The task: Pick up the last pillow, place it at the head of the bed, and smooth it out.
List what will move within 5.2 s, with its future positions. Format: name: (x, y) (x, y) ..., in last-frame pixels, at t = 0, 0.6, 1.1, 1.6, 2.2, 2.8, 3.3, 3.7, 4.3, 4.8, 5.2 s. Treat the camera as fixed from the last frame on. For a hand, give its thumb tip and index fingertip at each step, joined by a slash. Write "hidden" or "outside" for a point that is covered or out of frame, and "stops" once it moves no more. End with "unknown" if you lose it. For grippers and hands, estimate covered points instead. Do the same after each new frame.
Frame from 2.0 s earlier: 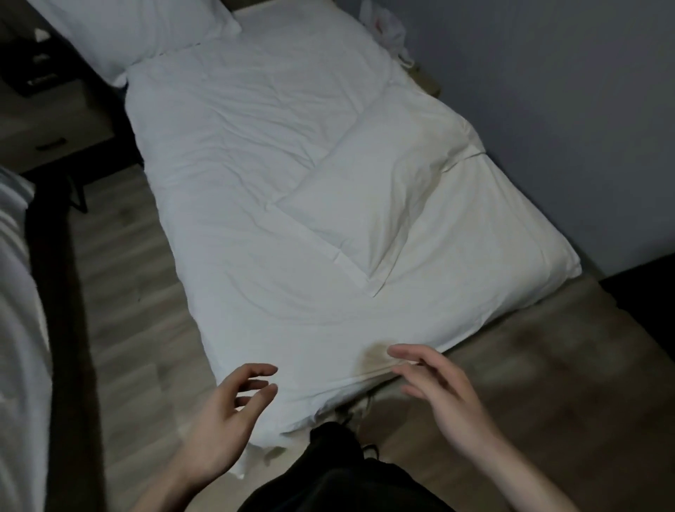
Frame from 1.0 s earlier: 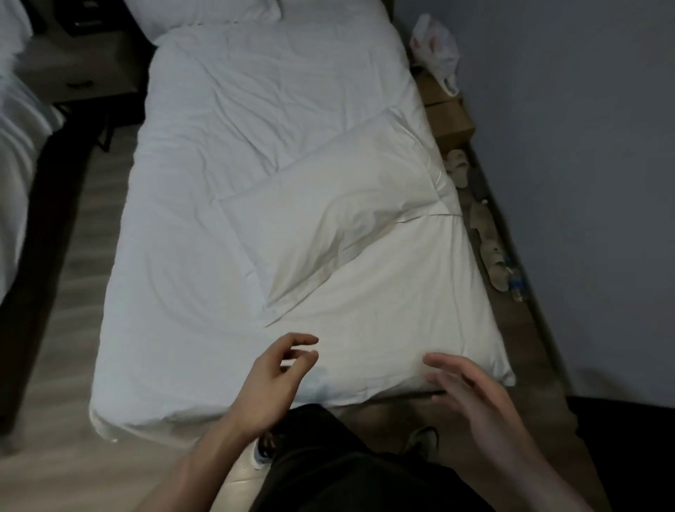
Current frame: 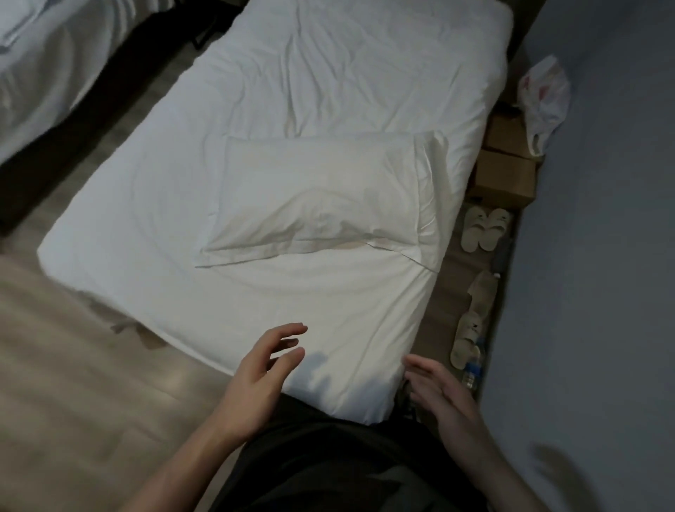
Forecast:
white pillow: (325, 196) (325, 196) (325, 196) (325, 196) (333, 202) (335, 181) (357, 162) (371, 158) (379, 152) (401, 114) (399, 130)
left hand: (301, 348)/(309, 329) (356, 396)/(357, 375) (366, 323)/(361, 308) (440, 229)/(430, 224) (372, 195)/(361, 226) (365, 143)/(359, 148) (404, 133)/(402, 130) (420, 119)/(412, 116) (443, 119)/(437, 120) (416, 62)/(405, 54) (401, 59)/(387, 40)
right hand: (415, 374)/(405, 356) (458, 344)/(442, 331) (444, 269)/(430, 261) (488, 184)/(474, 181) (437, 185)/(432, 181) (426, 143)/(426, 135) (437, 144)/(427, 133) (456, 117)/(447, 119) (475, 89)/(468, 100) (467, 27)/(466, 33) (479, 42)/(487, 37)

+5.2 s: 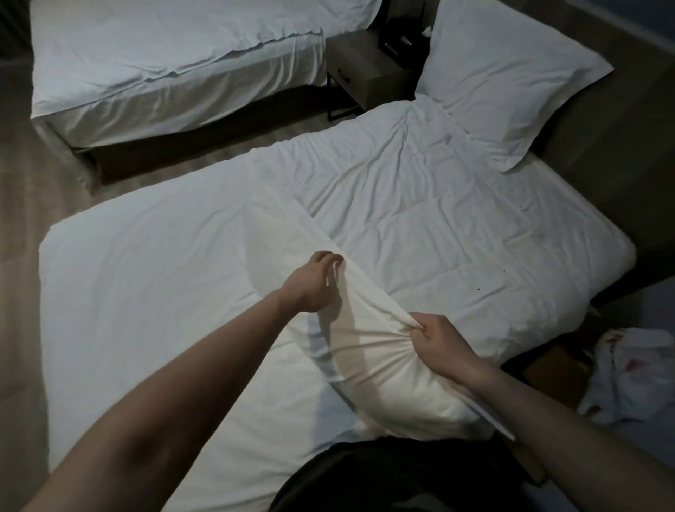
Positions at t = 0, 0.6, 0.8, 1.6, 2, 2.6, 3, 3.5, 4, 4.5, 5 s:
white pillow: (348, 327) (380, 306) (403, 290) (454, 278) (475, 259) (547, 190) (618, 150) outside outside outside outside
left hand: (330, 287)/(339, 256) (358, 262)/(345, 265) (361, 249)/(340, 246) (398, 224)/(406, 236) (431, 198)/(438, 211) (537, 123)/(543, 139) (613, 112)/(622, 121) (672, 92)/outside outside outside outside
right hand: (419, 331)/(410, 342) (442, 312)/(445, 320) (459, 291)/(467, 296) (519, 274)/(534, 278) (546, 258)/(569, 263) (658, 184)/outside outside outside outside outside outside

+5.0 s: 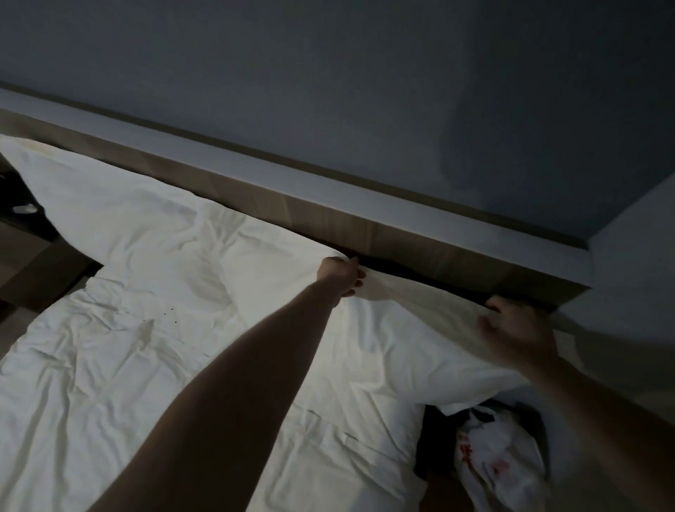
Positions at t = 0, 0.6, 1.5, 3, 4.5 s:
left hand: (353, 257)/(358, 270) (366, 263)/(354, 268) (352, 283)/(351, 256) (305, 262)/(311, 244) (325, 345)/(327, 304)
right hand: (484, 319)/(490, 319) (532, 334)/(543, 336) (544, 323)/(545, 313) (404, 277)/(407, 285) (443, 385)/(433, 338)

